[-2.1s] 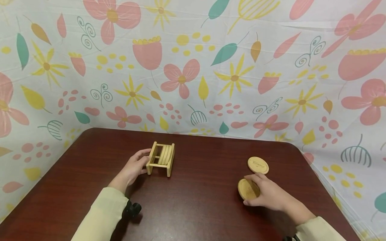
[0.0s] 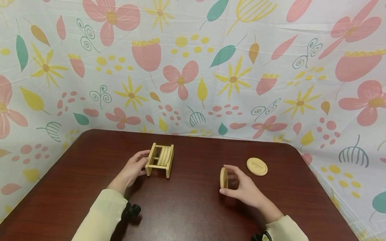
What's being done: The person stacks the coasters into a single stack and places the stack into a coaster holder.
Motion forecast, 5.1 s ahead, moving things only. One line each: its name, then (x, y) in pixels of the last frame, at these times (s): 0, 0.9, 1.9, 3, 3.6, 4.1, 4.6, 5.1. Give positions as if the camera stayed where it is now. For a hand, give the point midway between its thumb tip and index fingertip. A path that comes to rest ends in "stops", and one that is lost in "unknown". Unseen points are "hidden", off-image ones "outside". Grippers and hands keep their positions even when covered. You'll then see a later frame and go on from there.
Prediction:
round wooden coaster: (224, 179) (210, 174) (201, 170) (189, 164) (184, 159) (180, 155) (176, 152) (174, 149)
right hand: (228, 177) (214, 174) (206, 169) (194, 163) (189, 158) (184, 155) (182, 151) (179, 148)

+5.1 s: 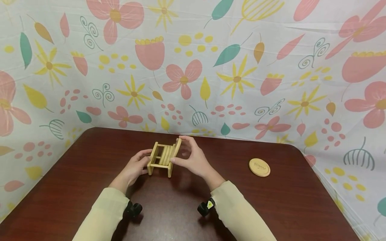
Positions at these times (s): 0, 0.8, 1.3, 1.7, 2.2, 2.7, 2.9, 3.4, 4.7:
round wooden coaster: (177, 149) (166, 151) (164, 151) (163, 151) (162, 152) stops
right hand: (181, 148) (173, 150) (169, 150) (168, 150) (167, 150) (166, 151) (165, 150) (164, 151) (175, 154)

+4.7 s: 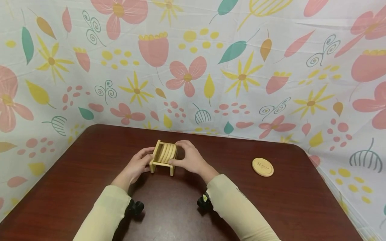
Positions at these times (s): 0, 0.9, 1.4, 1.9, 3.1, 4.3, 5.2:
right hand: (178, 152) (173, 151) (178, 153) (183, 154) (199, 156) (216, 157) (223, 156)

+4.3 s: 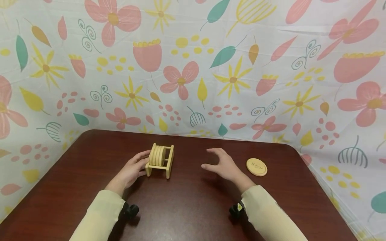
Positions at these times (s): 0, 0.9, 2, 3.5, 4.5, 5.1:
right hand: (211, 158) (218, 157) (239, 158) (259, 163) (260, 164) (261, 161)

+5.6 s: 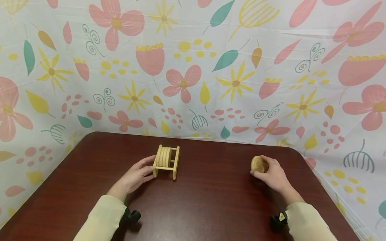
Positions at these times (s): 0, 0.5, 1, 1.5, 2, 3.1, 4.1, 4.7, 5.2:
round wooden coaster: (161, 156) (162, 156) (162, 156) (164, 156) (167, 156) stops
round wooden coaster: (258, 165) (253, 165) (249, 165) (245, 165) (242, 165) (231, 163) (218, 161) (211, 160) (208, 160)
wooden coaster holder: (166, 162) (167, 161) (167, 161) (169, 162) (172, 162) stops
stack of wooden coasters: (166, 157) (166, 157) (167, 157) (169, 157) (172, 157) stops
left hand: (161, 161) (161, 161) (162, 161) (164, 161) (168, 161) stops
right hand: (262, 163) (258, 164) (255, 163) (251, 163) (247, 163) (236, 161) (223, 159) (216, 158) (212, 159)

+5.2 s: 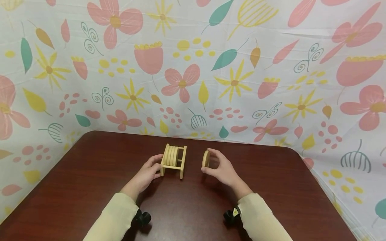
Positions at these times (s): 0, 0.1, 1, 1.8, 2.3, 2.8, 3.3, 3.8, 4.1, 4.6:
round wooden coaster: (206, 159) (205, 160) (199, 159) (193, 155) (187, 152) (183, 152) (180, 153) stops
right hand: (211, 158) (210, 158) (204, 157) (197, 154) (192, 152) (187, 151) stops

